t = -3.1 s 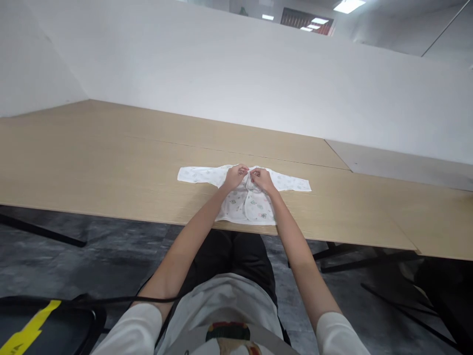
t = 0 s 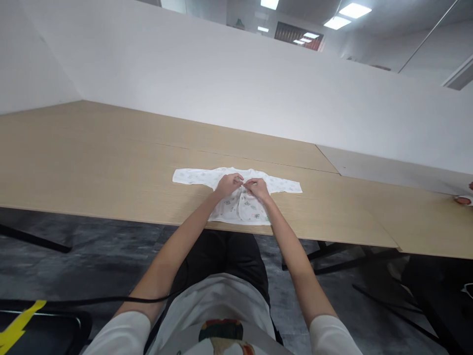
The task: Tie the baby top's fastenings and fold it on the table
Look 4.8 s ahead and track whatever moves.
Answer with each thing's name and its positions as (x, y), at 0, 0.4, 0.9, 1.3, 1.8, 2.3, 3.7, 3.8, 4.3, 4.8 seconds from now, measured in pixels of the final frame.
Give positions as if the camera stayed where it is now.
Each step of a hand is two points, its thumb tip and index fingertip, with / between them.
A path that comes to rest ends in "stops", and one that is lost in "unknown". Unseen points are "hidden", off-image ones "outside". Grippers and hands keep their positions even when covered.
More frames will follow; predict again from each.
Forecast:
white patterned baby top: (241, 197) (241, 198) (241, 199) (242, 201) (242, 200) (242, 200) (239, 193) (240, 172) (240, 195) (244, 196)
left hand: (242, 183)/(243, 181) (236, 186)/(240, 186) (238, 194)/(239, 197) (242, 199)/(244, 198) (242, 198)/(243, 197) (242, 196)/(243, 193) (196, 164)/(192, 165) (194, 151)/(189, 150) (177, 184)/(181, 186) (173, 179)/(173, 183)
right hand: (244, 184)/(245, 186) (248, 187)/(245, 189) (242, 191)/(250, 197) (246, 200)/(251, 202) (245, 198)/(249, 201) (244, 199)/(246, 201) (286, 175)/(287, 176) (292, 164)/(295, 164) (294, 199)/(300, 199) (312, 196)/(314, 194)

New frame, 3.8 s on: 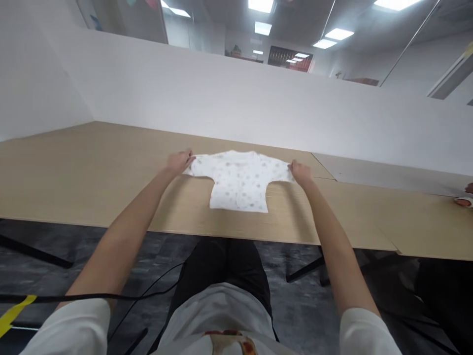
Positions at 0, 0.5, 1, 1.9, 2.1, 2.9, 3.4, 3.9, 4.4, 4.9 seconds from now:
white patterned baby top: (239, 180) (240, 202) (243, 203) (238, 200) (240, 199) (246, 200) (245, 200) (245, 200) (243, 201) (239, 184)
left hand: (196, 163)/(191, 162) (180, 194)/(184, 195) (177, 189)/(177, 193) (184, 196)/(182, 189) unknown
right hand: (288, 171)/(291, 171) (292, 205)/(298, 205) (309, 201)/(311, 199) (239, 203)/(239, 195) (231, 209)/(232, 201) (254, 251)/(247, 246) unknown

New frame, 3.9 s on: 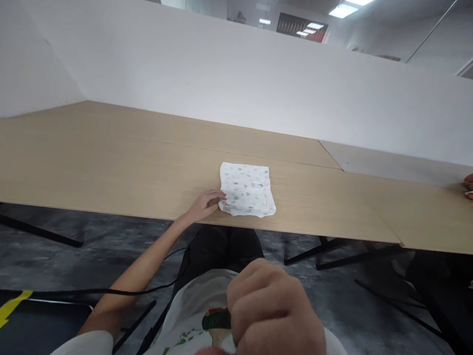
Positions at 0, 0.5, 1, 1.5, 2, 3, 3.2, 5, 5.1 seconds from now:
white patterned baby top: (247, 189) (245, 190) (241, 172) (242, 178) (243, 179) (243, 179) (247, 170) (239, 188) (241, 189)
left hand: (220, 204)/(227, 201) (221, 203)/(225, 201) (219, 160)/(218, 164) (221, 168)/(220, 169) (213, 166)/(217, 164) (222, 169)/(220, 168) (221, 153)/(219, 155) (222, 162)/(222, 161) (237, 168)/(236, 169)
right hand: outside (275, 210)/(266, 207) (270, 167)/(270, 162) (265, 174)/(264, 172) (278, 170)/(277, 171) (265, 172)/(267, 172) (274, 156)/(278, 159) (264, 168)/(262, 167) (252, 170)/(250, 170)

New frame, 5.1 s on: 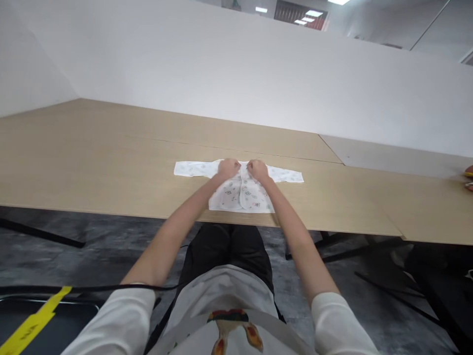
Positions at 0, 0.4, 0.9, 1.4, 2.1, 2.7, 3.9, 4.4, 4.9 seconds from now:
left hand: (236, 165)/(236, 167) (241, 169)/(243, 169) (242, 168)/(242, 170) (243, 169)/(244, 171) (240, 178)/(241, 180) (242, 175)/(242, 179) (240, 190)/(241, 191) (243, 188)/(243, 190) (243, 187)/(245, 187)
right hand: (252, 167)/(250, 167) (245, 170)/(243, 169) (247, 169)/(243, 167) (245, 167)/(247, 164) (246, 180)/(242, 176) (245, 177)/(246, 172) (244, 193)/(247, 194) (244, 191)/(249, 192) (244, 186)/(250, 189)

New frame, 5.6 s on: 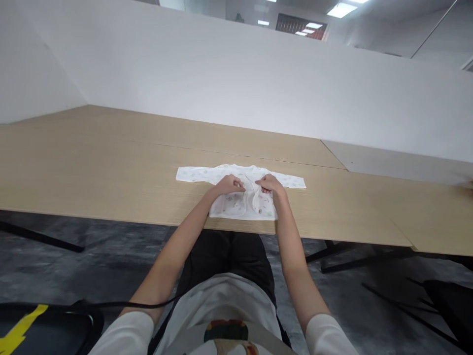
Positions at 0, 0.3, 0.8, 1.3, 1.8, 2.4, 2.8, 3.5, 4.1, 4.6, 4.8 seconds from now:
left hand: (245, 191)/(242, 190) (241, 174)/(242, 175) (244, 175)/(245, 174) (243, 172)/(245, 171) (244, 171)/(246, 171) (243, 169)/(244, 170) (240, 172)/(242, 172) (243, 183)/(245, 184) (244, 180)/(246, 181) (242, 179)/(245, 176) (244, 178)/(246, 176)
right hand: (256, 184)/(260, 188) (246, 174)/(250, 176) (250, 174)/(249, 173) (248, 176)/(246, 173) (248, 173)/(246, 174) (246, 173)/(246, 174) (249, 173)/(247, 173) (249, 184)/(250, 186) (248, 184)/(247, 184) stops

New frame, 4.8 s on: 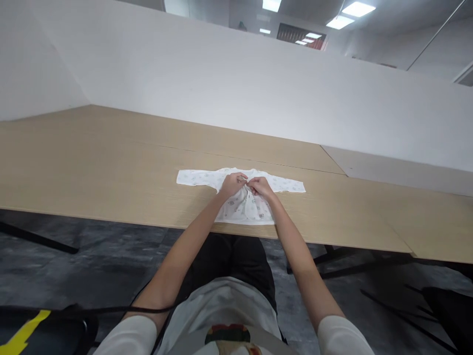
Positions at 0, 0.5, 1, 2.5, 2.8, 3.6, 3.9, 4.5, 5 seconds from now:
white patterned baby top: (245, 197) (244, 197) (246, 197) (246, 197) (246, 197) (244, 197) (244, 198) (243, 193) (250, 148)
left hand: (245, 182)/(247, 180) (248, 187)/(242, 193) (247, 199)/(247, 199) (247, 192)/(248, 193) (246, 191)/(246, 192) (247, 193)/(249, 189) (245, 196)/(247, 195) (201, 173)/(198, 169) (192, 124)/(187, 122)
right hand: (248, 185)/(249, 186) (250, 187)/(249, 190) (251, 199)/(256, 202) (250, 196)/(251, 198) (251, 195)/(253, 199) (249, 195)/(254, 199) (248, 198)/(253, 202) (286, 181)/(288, 180) (317, 149)/(321, 149)

